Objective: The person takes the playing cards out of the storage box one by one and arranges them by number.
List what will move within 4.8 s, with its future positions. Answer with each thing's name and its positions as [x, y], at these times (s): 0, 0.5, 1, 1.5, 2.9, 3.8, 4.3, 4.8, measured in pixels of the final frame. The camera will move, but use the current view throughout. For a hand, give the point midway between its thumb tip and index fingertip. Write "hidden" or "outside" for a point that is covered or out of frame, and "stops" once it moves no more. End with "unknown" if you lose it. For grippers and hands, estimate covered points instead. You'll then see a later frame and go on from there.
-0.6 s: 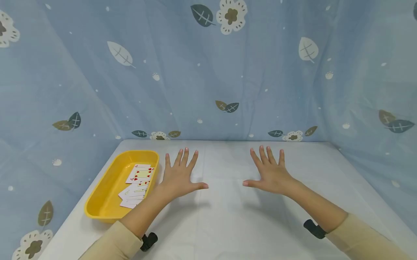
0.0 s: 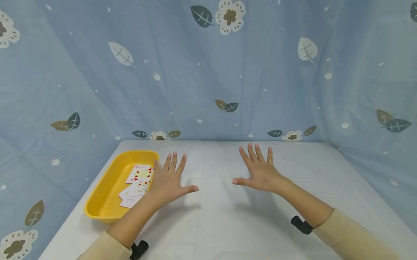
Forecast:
left hand: [189, 173] [178, 174] [165, 174] [151, 174] [109, 172] [100, 180] stops
right hand: [236, 165] [226, 166] [212, 165] [199, 166] [155, 174] [146, 181] stops

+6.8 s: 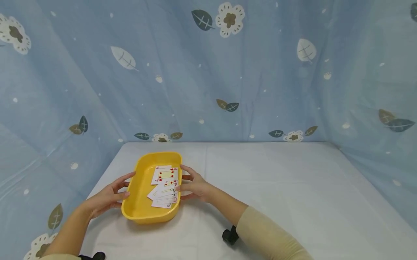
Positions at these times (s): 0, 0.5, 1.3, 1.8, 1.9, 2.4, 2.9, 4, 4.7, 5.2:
yellow plastic storage box: [152, 187] [162, 187] [171, 189] [179, 190] [181, 190] [190, 189] [196, 188] [210, 190] [220, 191] [225, 190]
four of hearts card: [167, 175] [174, 176] [183, 177] [189, 177] [190, 177] [199, 176] [203, 176] [215, 178] [222, 179] [227, 178]
four of hearts card: [163, 168] [171, 169] [179, 170] [185, 170] [187, 170] [194, 169] [198, 169] [210, 171] [217, 172] [222, 171]
left hand: [130, 184] [139, 185] [149, 185] [157, 185] [159, 185] [168, 184] [174, 185] [188, 185] [196, 186] [201, 186]
right hand: [175, 178] [184, 180] [194, 182] [202, 183] [203, 183] [212, 183] [217, 183] [231, 184] [240, 186] [245, 185]

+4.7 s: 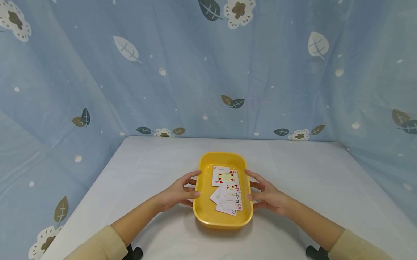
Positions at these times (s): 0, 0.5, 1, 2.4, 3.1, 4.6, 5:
four of hearts card: [226, 178] [231, 177] [232, 177] [232, 177] [233, 178] [234, 182] [231, 177]
right hand: [244, 185] [250, 185] [250, 181] [229, 169] [226, 178] [227, 176] [226, 169]

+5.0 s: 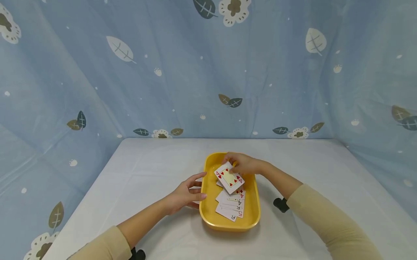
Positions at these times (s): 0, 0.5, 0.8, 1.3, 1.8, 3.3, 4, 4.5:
four of hearts card: [229, 178] [231, 175] [233, 173] [239, 168] [250, 160] [262, 152] [259, 154] [259, 155]
right hand: [225, 170] [228, 166] [233, 164] [239, 160] [252, 151] [266, 144] [262, 150] [260, 152]

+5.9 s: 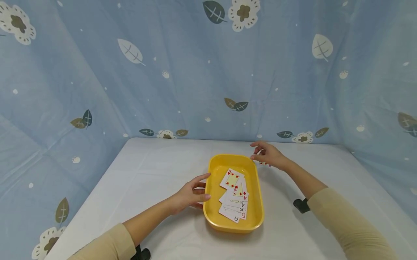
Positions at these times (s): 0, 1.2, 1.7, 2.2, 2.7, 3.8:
right hand: [250, 152] [228, 180] [227, 184] [228, 184] [228, 183] [223, 168]

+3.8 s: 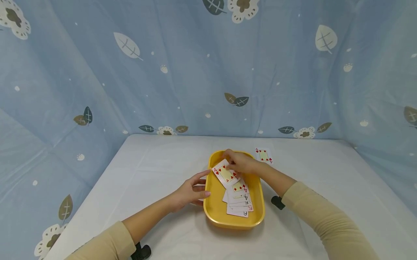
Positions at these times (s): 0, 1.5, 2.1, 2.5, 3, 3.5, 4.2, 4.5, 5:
four of hearts card: [226, 174] [245, 151] [263, 145] [273, 144] [283, 145] [288, 149] [286, 153] [285, 153] [283, 155]
right hand: [223, 165] [247, 142] [266, 137] [278, 136] [289, 138] [294, 142] [290, 147] [289, 147] [287, 150]

